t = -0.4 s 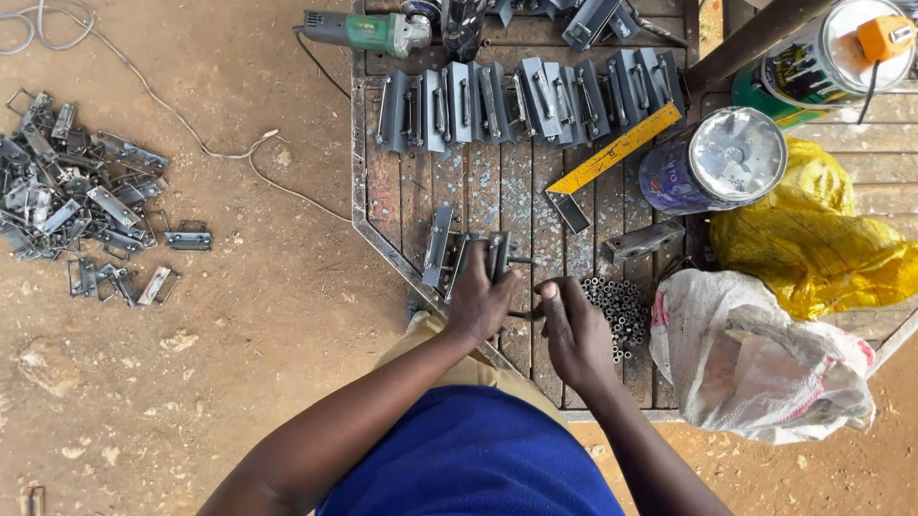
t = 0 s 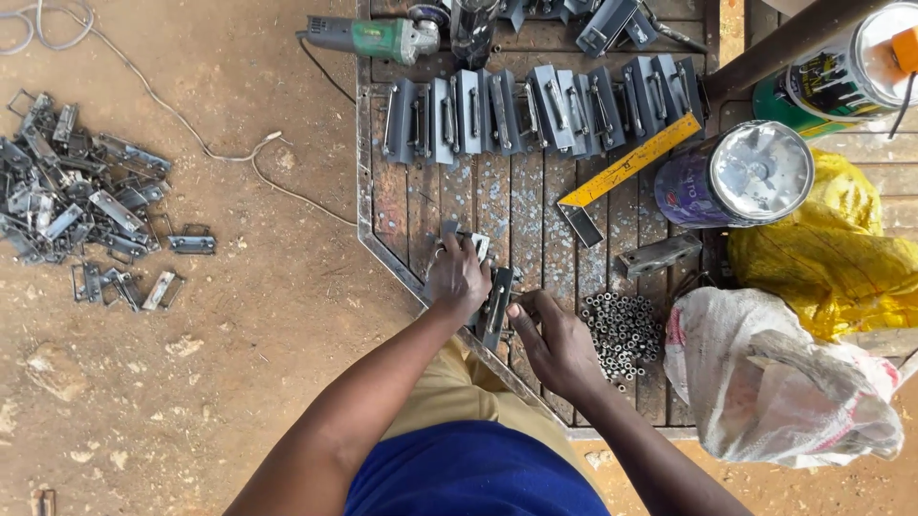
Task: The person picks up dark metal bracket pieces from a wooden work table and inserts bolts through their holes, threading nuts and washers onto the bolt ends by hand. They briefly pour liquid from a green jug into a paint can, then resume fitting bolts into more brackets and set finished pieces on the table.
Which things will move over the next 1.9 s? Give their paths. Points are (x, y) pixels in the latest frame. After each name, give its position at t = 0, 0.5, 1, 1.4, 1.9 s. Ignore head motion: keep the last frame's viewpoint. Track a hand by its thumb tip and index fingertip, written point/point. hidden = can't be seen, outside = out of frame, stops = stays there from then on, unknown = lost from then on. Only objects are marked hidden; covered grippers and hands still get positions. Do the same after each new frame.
dark metal bracket with bolts: (496, 307) (488, 288) (488, 288) (488, 288) hidden
dark metal bracket with bolts: (399, 119) (397, 106) (394, 109) (416, 160) (524, 272)
left hand: (487, 261)/(461, 244) (412, 131)/(386, 106) (406, 143)/(369, 96) (443, 125)/(430, 129) (547, 235)/(544, 243)
right hand: (513, 310)/(515, 310) (491, 310)/(496, 322) (462, 289)/(467, 304) (480, 259)/(475, 273) (570, 309)/(563, 321)

